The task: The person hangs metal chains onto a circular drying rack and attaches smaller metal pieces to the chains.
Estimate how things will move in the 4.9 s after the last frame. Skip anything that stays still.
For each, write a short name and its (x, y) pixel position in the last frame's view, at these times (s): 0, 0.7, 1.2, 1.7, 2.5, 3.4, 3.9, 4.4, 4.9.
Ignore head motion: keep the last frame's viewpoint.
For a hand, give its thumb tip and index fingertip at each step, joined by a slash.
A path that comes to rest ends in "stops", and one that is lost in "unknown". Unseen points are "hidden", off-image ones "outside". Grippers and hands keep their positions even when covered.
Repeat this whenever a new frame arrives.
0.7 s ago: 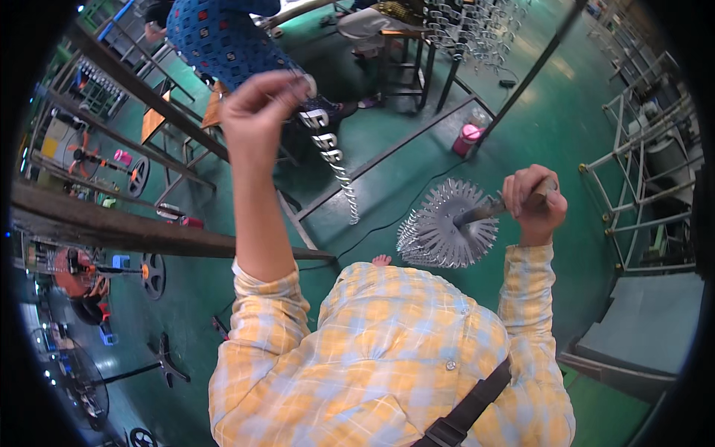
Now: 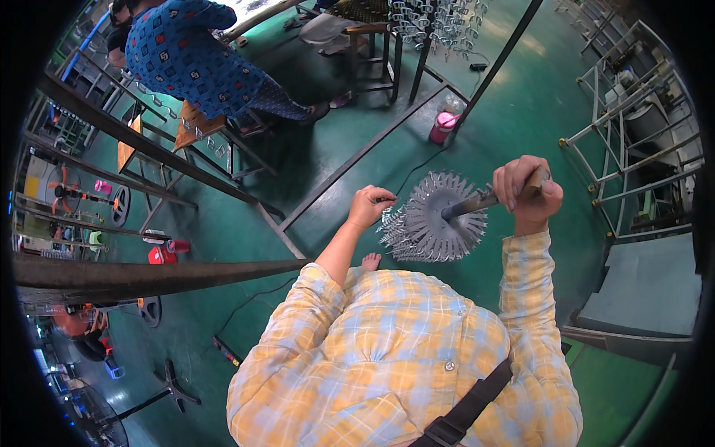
circular spoked metal rack with handle: (445, 216) (447, 214) (446, 219) (449, 224) (457, 212) (464, 224) (468, 229) (477, 224) (481, 226)
chain of metal buckles: (184, 123) (184, 123) (184, 123) (182, 123) (141, 102) (198, 67) (278, 24) (326, 23) (276, 30)
left hand: (393, 205)/(394, 198) (398, 211)/(399, 205) (366, 161)/(369, 150) unknown

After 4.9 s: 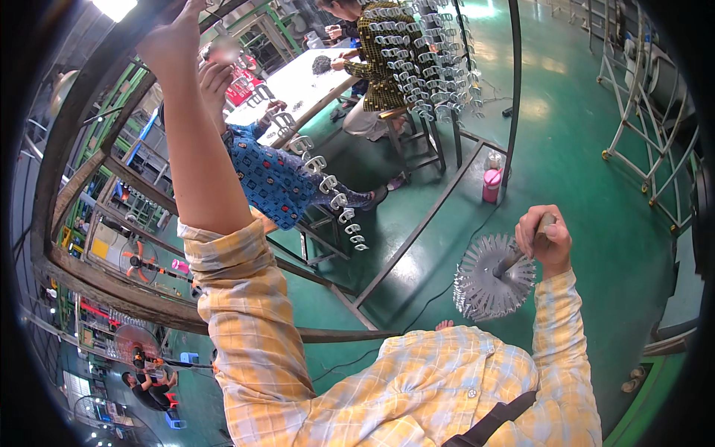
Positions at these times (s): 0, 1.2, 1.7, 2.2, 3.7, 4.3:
circular spoked metal rack with handle: (495, 275) (493, 273) (493, 267) (499, 250) (547, 186) (545, 178)
left hand: outside/(184, 3) (187, 146)/(180, 135) (291, 242)/(295, 246) (393, 327)/(390, 326) (460, 265)/(457, 262) outside
right hand: (551, 226)/(536, 239) (557, 228)/(531, 222) (566, 206)/(551, 212) (570, 185)/(556, 192) (583, 111)/(572, 119) (584, 120)/(573, 128)

